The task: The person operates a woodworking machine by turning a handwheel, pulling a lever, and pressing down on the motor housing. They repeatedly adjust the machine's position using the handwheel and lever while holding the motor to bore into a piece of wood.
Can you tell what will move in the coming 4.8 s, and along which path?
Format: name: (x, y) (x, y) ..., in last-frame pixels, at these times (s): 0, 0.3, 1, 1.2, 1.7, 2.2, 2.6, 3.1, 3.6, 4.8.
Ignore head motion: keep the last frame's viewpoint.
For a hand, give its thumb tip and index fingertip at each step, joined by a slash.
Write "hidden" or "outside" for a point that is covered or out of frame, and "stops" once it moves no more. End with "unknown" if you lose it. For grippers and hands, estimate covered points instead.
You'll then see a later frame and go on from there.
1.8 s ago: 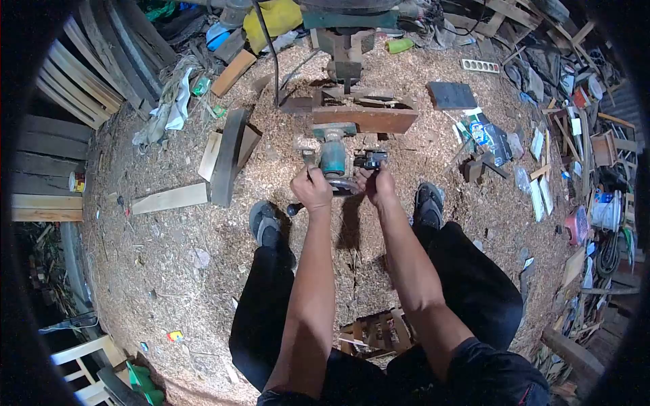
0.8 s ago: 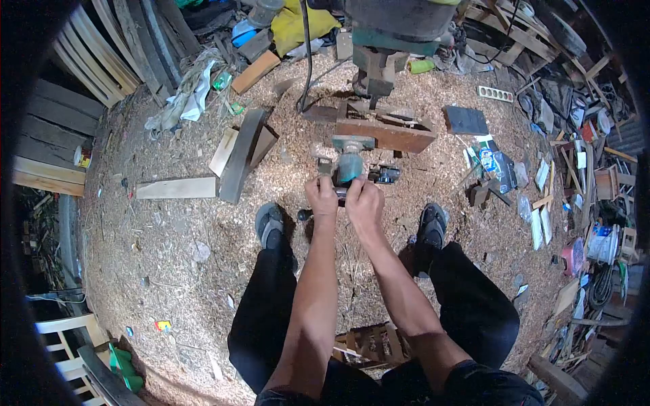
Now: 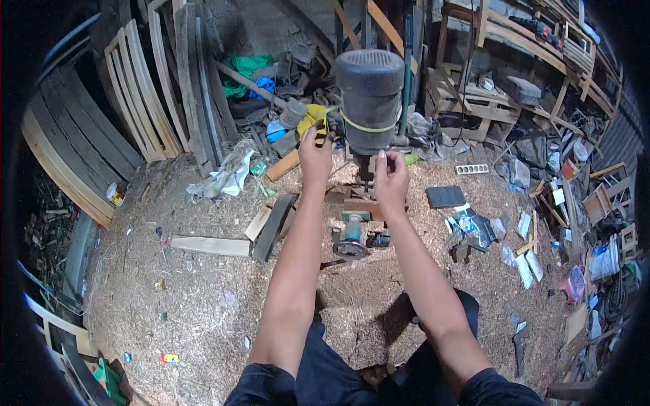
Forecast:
green feed lever with black grip: (407, 81) (407, 81) (407, 81) (410, 71) (410, 77) (420, 146) (424, 160) (408, 182) (403, 206) (413, 98)
grey mortiser motor head: (370, 99) (370, 99) (370, 99) (370, 99) (381, 102) (377, 115) (372, 111) (371, 114) (370, 112) (369, 99)
left hand: (331, 134)/(319, 125) (328, 128)/(320, 131) (383, 38)/(377, 35) (383, 41)/(378, 39) (382, 48)/(378, 48) (387, 67)/(381, 66) (380, 120)/(375, 81) (380, 132)/(377, 89) (387, 137)/(376, 92) (384, 115)/(374, 70)
right hand: (381, 155)/(383, 159) (385, 142)/(387, 145) (416, 43)/(419, 48) (406, 28)/(420, 30) (418, 5)/(409, 32) (433, 121)/(418, 127) (414, 160)/(414, 169) (409, 211)/(414, 216) (398, 235)/(404, 230) (423, 26)/(418, 42)

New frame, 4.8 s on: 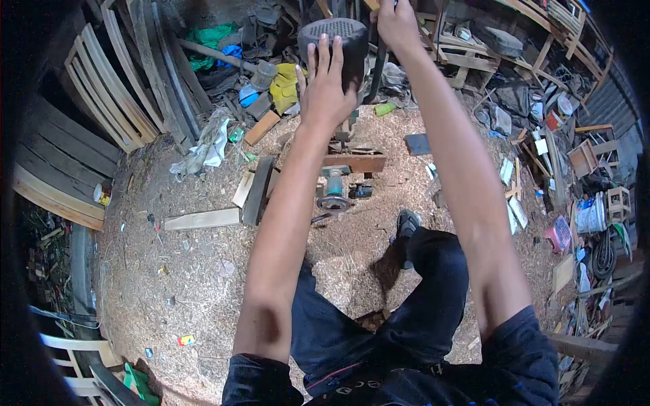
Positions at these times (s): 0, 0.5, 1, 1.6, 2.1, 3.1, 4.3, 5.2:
green feed lever with black grip: (381, 56) (379, 56) (383, 53) (381, 58) (381, 58) (381, 58) (381, 63) (375, 164)
grey mortiser motor head: (335, 61) (334, 65) (341, 68) (340, 76) (340, 76) (340, 76) (346, 72) (345, 84)
left hand: (349, 79)/(335, 37) (309, 204)/(303, 197) (318, 218)/(307, 208) (315, 224)/(309, 219) (321, 221)/(315, 217) (308, 225)/(306, 223) (349, 30)/(342, 24) (358, 68)/(345, 46)
right hand: outside/(382, 4) outside (397, 15)/(393, 15) (337, 214)/(345, 193) (345, 211)/(346, 193) (335, 211)/(341, 195) (401, 6)/(381, 32) (368, 201)/(376, 195)

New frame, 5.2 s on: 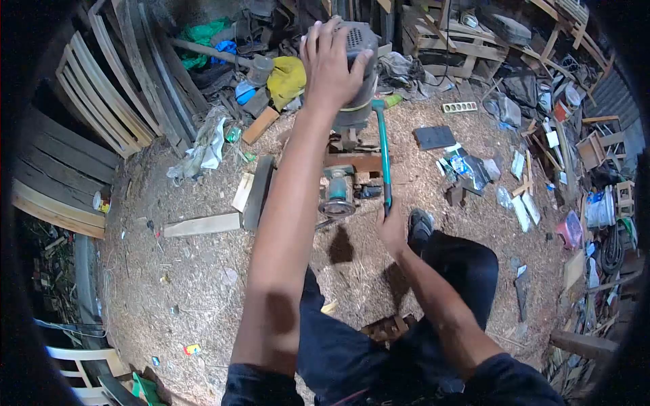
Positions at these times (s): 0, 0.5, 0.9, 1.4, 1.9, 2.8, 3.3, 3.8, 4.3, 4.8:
green feed lever with black grip: (385, 162) (388, 161) (396, 57) (380, 27) (377, 25) (383, 32) stops
grey mortiser motor head: (350, 73) (350, 73) (349, 59) (349, 50) (349, 48) (347, 53) stops
crank handle with black ball knob: (321, 224) (321, 224) (321, 224) hidden hidden (318, 226) (321, 225) (322, 226) (330, 225) (335, 224)
left hand: (368, 52)/(351, 27) (369, 52)/(354, 29) (365, 26)/(352, 5) outside outside (312, 224)/(304, 217) (321, 235)/(314, 225) (321, 229)/(315, 224) (330, 226)/(323, 222) (338, 224)/(333, 220)
right hand: (380, 206)/(389, 199) (383, 207)/(392, 197) (419, 12)/(411, 8) outside outside (343, 221)/(350, 198) (343, 219)/(351, 197) (347, 221)/(355, 198) (353, 219)/(360, 198) (357, 222)/(362, 199)

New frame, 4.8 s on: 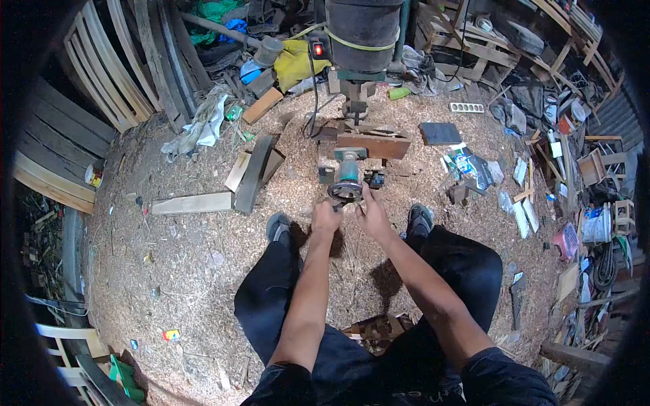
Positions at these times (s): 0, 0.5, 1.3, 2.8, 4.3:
green feed lever with black grip: (404, 25) (404, 25) (404, 25) (404, 117) (391, 149)
grey mortiser motor head: (363, 32) (363, 32) (363, 32) (365, 45) (363, 52)
left hand: (338, 209)/(332, 203) (331, 212)/(324, 208) outside (395, 10)/outside (393, 27)/(379, 11)
right hand: (360, 207)/(366, 182) (357, 204)/(364, 180) outside (420, 137)/(417, 139) (389, 194)/(405, 173)

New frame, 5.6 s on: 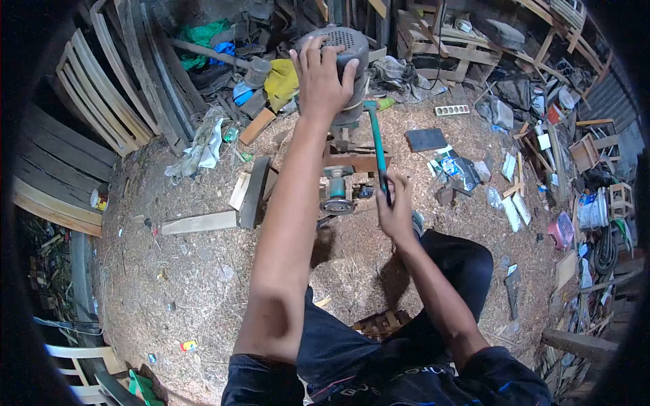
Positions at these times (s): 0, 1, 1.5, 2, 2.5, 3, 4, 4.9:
green feed lever with black grip: (380, 154) (375, 22) (373, 48) (373, 48) (373, 48) (373, 48) (379, 37) (385, 133)
grey mortiser motor head: (340, 73) (335, 57) (334, 53) (334, 53) (334, 53) (334, 53) (342, 56) (345, 72)
crank handle with black ball knob: (321, 222) (321, 222) (321, 222) (326, 224) (338, 223) (330, 223) stops
left hand: (354, 63)/(340, 49) (355, 30)/(340, 14) (318, 199)/(305, 187) (327, 224)/(320, 222) (341, 224)/(334, 221) (323, 152)/(311, 138) (327, 16)/(330, 7) (337, 39)/(337, 29)
right hand: (383, 190)/(393, 169) outside (351, 197)/(360, 178) (346, 216)/(348, 195) (353, 213)/(348, 194) (363, 146)/(367, 126) outside (385, 161)/(388, 165)

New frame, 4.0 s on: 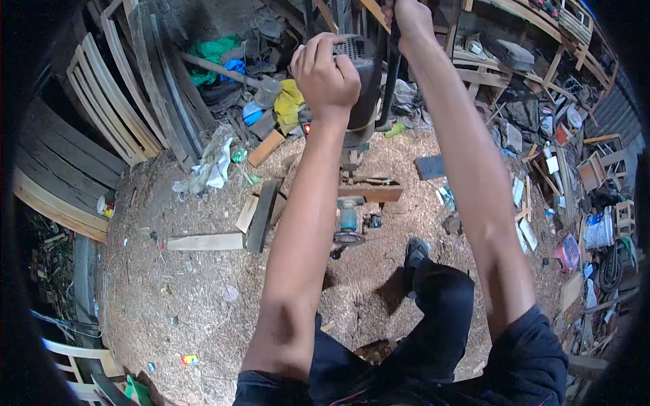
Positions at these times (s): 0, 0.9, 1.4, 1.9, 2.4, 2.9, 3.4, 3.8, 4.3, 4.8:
green feed lever with black grip: (392, 69) (395, 177) (390, 190) (387, 196) (386, 201) (383, 192) (382, 191) (384, 193) (404, 98) (389, 50)
grey mortiser motor head: (353, 86) (355, 105) (358, 125) (357, 125) (360, 120) (356, 115) (354, 116) (354, 113) (355, 93) (349, 79)
left hand: (338, 53)/(342, 41) (348, 78)/(349, 66) (347, 85)/(347, 69) (347, 85)/(346, 76) (349, 92)/(349, 83) (346, 96)/(354, 87) (346, 101)/(353, 93) (349, 97)/(347, 90) (343, 60)/(344, 51) (337, 52)/(341, 41)
right hand: outside/(385, 9) (394, 207)/(397, 209) (393, 221)/(393, 220) (387, 234)/(396, 217) (385, 244)/(394, 226) (378, 241)/(391, 226) (377, 234)/(387, 218) (379, 241)/(391, 224) (399, 19)/(402, 17) (378, 5)/(386, 11)

